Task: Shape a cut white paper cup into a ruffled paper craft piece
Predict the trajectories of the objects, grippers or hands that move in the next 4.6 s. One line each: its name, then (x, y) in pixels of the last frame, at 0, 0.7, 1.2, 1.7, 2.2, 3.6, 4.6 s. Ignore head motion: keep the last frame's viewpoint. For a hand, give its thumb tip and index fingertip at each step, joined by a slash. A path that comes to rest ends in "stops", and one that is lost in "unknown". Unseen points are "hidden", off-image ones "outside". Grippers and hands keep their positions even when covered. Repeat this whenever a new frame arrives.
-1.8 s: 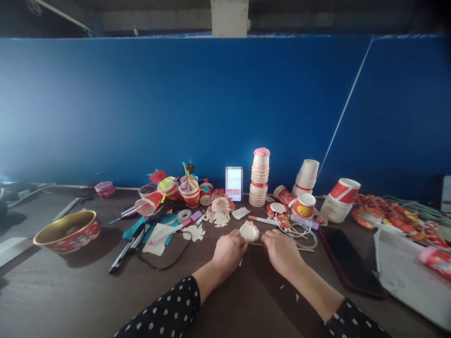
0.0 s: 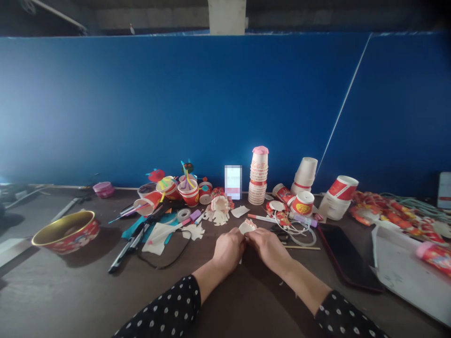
thin wooden stick: (290, 247) (290, 247) (271, 247) (283, 255) (280, 258) (288, 249) (289, 251)
left hand: (243, 241)/(242, 244) (234, 244)/(243, 243) (239, 268)/(243, 254) (242, 263)/(242, 261) (241, 257)/(244, 256) (240, 253)/(244, 258) (243, 256)/(243, 259)
right hand: (250, 238)/(248, 246) (250, 237)/(244, 234) (271, 245)/(270, 246) (268, 250)/(268, 255) (261, 254)/(260, 258) (251, 257)/(249, 261) (250, 258)/(249, 261)

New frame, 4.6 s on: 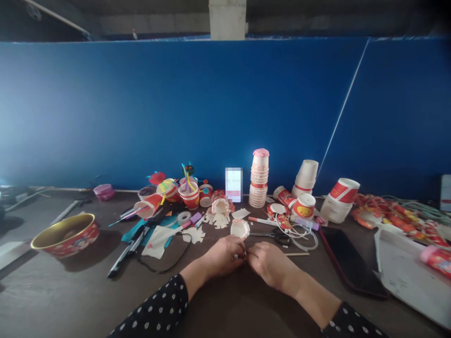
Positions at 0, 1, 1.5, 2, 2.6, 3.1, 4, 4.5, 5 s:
thin wooden stick: (290, 254) (292, 254) (296, 262) (296, 263) (297, 267) (308, 277) (293, 260) stops

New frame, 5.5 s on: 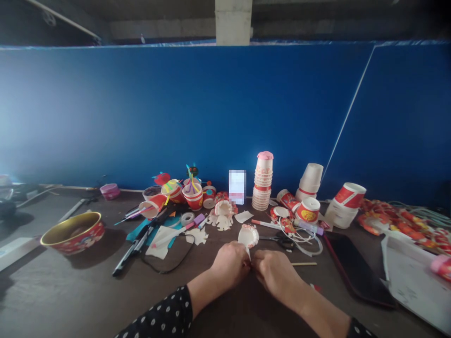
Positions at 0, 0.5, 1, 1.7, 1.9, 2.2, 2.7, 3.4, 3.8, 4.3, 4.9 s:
thin wooden stick: (297, 264) (299, 264) (296, 263) (296, 262) (295, 261) (297, 264) (294, 263) (292, 260) stops
left hand: (245, 266)/(248, 269) (246, 266)/(249, 269) (243, 266)/(248, 269) (244, 265)/(248, 266) (245, 264)/(248, 268) (246, 264)/(247, 268) (243, 262)/(247, 267) (240, 258)/(248, 261) (239, 263)/(247, 261) (239, 260)/(246, 262) (244, 260)/(247, 265)
right hand: (258, 267)/(255, 271) (259, 267)/(253, 272) (256, 268)/(254, 274) (257, 265)/(251, 270) (258, 265)/(252, 269) (258, 268)/(253, 274) (257, 268)/(252, 273) (256, 264)/(251, 266) stops

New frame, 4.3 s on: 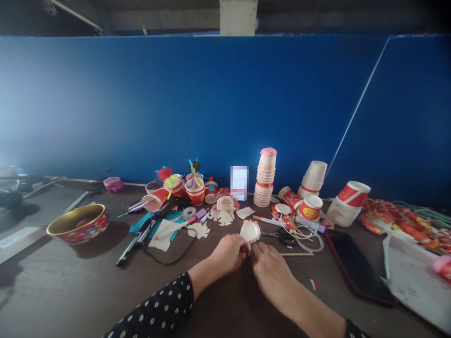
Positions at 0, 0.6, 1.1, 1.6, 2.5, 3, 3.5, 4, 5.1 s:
left hand: (240, 254)/(247, 256) (245, 254)/(247, 259) (244, 253)/(247, 259) (240, 255)/(246, 256) (243, 251)/(248, 257) (245, 251)/(248, 255) (242, 250)/(245, 254) (238, 251)/(245, 250) (245, 246)/(246, 252)

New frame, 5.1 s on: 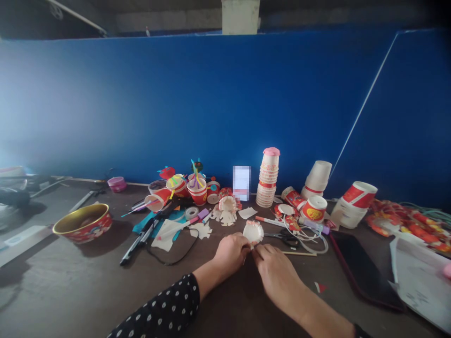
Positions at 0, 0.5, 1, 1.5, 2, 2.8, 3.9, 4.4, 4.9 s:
thin wooden stick: (292, 253) (292, 252) (290, 251) (291, 252) (291, 252) (300, 252) (286, 250) (314, 255) (306, 252)
right hand: (260, 260)/(251, 256) (260, 256)/(252, 255) (261, 255)/(251, 249) (261, 258)/(250, 248) (262, 256)/(251, 247) (269, 251)/(258, 249) (271, 241)/(268, 248) (270, 237)/(263, 236) (255, 239)/(252, 244)

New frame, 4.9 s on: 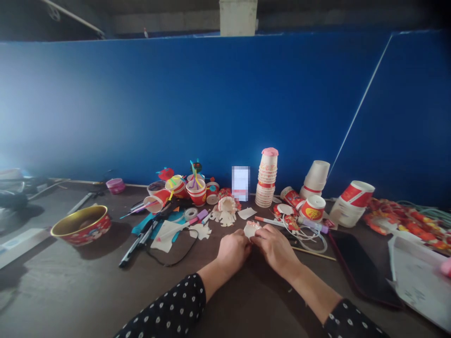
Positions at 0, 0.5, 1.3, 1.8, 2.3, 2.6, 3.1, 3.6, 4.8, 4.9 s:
thin wooden stick: (305, 251) (305, 251) (299, 250) (299, 250) (298, 250) (301, 252) (288, 262) (290, 263) (305, 260) (305, 260)
left hand: (248, 244)/(247, 249) (248, 244)/(247, 250) (249, 245)/(249, 250) (247, 245)/(252, 247) (245, 250)/(248, 245) (242, 267)/(251, 251) (249, 265)/(252, 257) (252, 256)/(251, 259) stops
right hand: (254, 240)/(251, 245) (254, 239)/(253, 249) (271, 247)/(264, 238) (289, 288)/(277, 254) (279, 244)/(279, 248) (283, 242)/(282, 248) (273, 253)/(273, 258) (266, 258)/(260, 261) (261, 262)/(256, 264) (260, 263)/(254, 265)

